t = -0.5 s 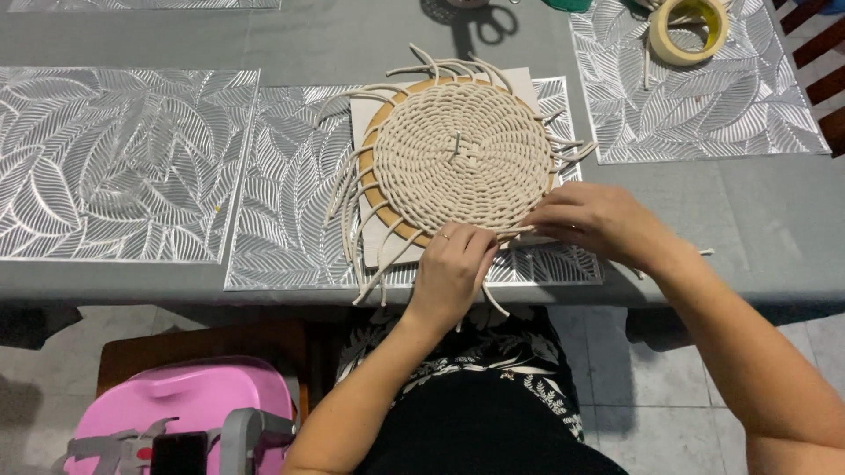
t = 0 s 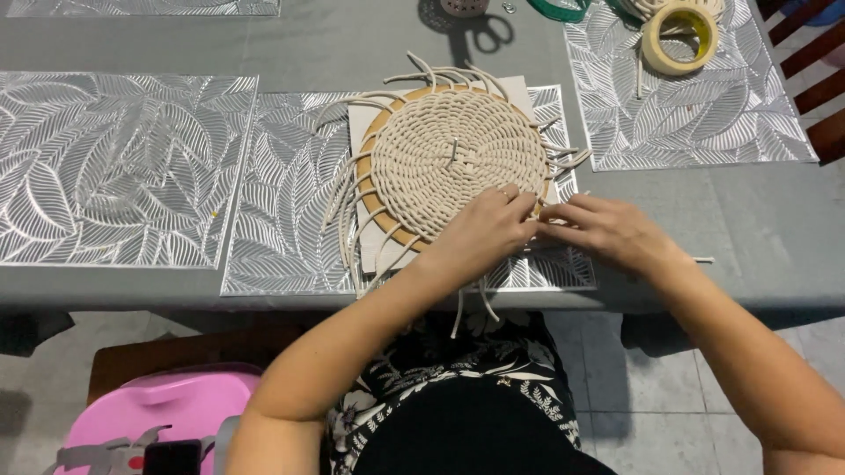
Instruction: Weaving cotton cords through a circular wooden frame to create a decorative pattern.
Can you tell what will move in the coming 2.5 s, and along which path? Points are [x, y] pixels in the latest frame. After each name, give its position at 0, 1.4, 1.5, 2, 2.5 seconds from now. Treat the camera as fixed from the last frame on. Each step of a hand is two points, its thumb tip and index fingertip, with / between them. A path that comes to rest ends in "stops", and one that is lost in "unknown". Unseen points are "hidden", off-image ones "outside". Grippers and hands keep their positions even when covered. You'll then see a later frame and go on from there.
loose cream cotton weaving cord: [539, 224] [539, 217] [540, 206] [554, 208] [569, 210]
left hand: [532, 228]/[528, 225] [524, 313]/[530, 248] [524, 318]/[530, 250] [520, 273]/[519, 199] [419, 259]/[410, 238]
right hand: [554, 232]/[550, 231] [541, 217]/[537, 204] [539, 210]/[534, 198] [522, 201]/[506, 165] [524, 116]/[528, 106]

